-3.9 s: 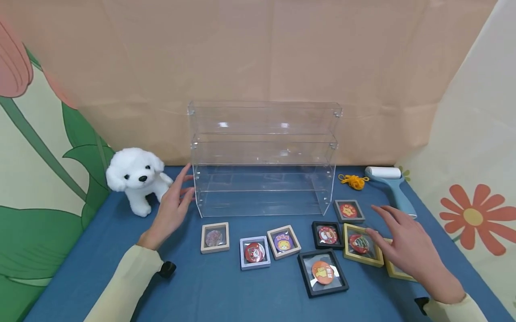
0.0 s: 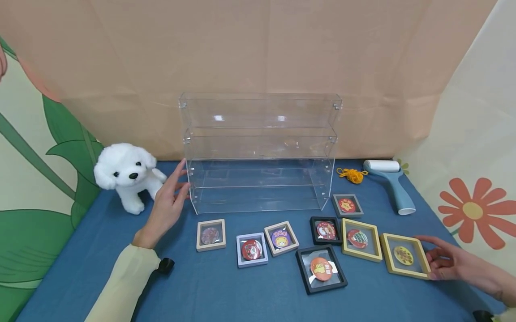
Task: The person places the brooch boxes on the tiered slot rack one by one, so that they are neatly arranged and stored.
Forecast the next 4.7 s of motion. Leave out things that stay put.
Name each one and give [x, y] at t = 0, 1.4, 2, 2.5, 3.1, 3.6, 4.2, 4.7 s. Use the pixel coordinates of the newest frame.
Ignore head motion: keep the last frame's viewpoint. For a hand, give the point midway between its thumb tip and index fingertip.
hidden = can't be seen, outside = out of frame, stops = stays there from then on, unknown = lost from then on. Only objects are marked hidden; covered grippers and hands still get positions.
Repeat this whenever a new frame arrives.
yellow box with yellow brooch: [406, 257] [416, 260] [400, 246] [384, 239] [355, 232] [335, 232] [311, 226] [292, 220]
right hand: [417, 253] [435, 253] [418, 242] [403, 234] [374, 227] [354, 227] [329, 220] [310, 214]

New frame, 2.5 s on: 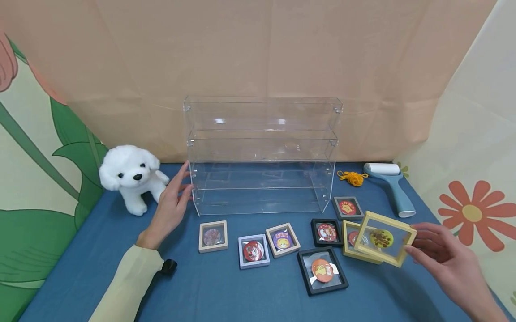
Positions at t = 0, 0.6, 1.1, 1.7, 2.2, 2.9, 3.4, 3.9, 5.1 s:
yellow box with yellow brooch: [385, 239] [357, 232] [338, 232] [314, 226] [296, 219] [274, 207] [262, 197] [253, 188] [241, 171]
right hand: [403, 235] [374, 228] [354, 228] [330, 221] [311, 215] [289, 203] [277, 192] [268, 182] [256, 165]

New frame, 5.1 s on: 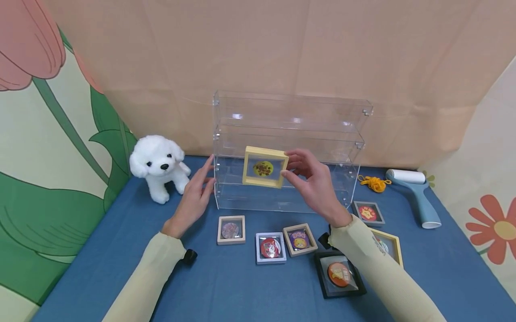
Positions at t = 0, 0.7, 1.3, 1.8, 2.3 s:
yellow box with yellow brooch: [264, 168] [259, 155] [252, 139] [243, 128] [234, 114]
right hand: [280, 163] [274, 150] [267, 135] [258, 123] [248, 108]

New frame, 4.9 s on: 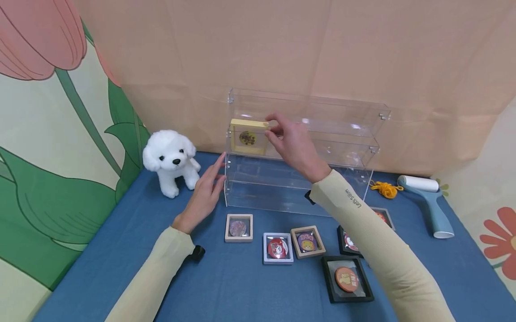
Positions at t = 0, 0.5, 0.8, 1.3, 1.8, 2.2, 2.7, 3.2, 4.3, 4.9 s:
right hand: [261, 128] [271, 125] [280, 128] [296, 136] [313, 149] [324, 159] [336, 177] [355, 189] [380, 223] [395, 237]

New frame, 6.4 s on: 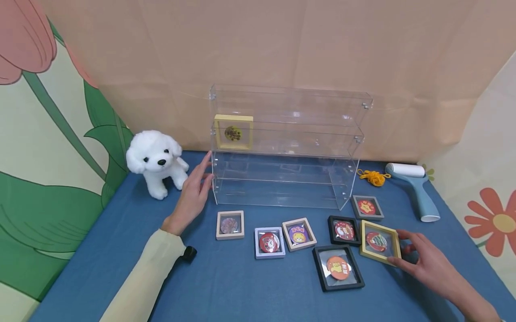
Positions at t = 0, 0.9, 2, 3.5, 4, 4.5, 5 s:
yellow box with red and green brooch: [380, 243] [380, 243] [384, 246] [382, 245] [377, 238] [369, 232] [360, 225]
right hand: [387, 245] [391, 243] [397, 244] [401, 237] [399, 234] [393, 229] [383, 222]

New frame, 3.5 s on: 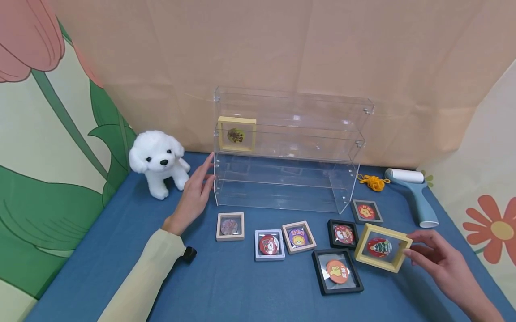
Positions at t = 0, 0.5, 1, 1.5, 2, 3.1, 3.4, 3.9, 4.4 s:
yellow box with red and green brooch: [382, 248] [377, 241] [370, 235] [360, 227] [351, 217] [329, 196] [324, 190] [315, 182] [307, 170]
right hand: [400, 241] [398, 238] [392, 233] [383, 225] [372, 216] [350, 193] [345, 187] [335, 177] [328, 165]

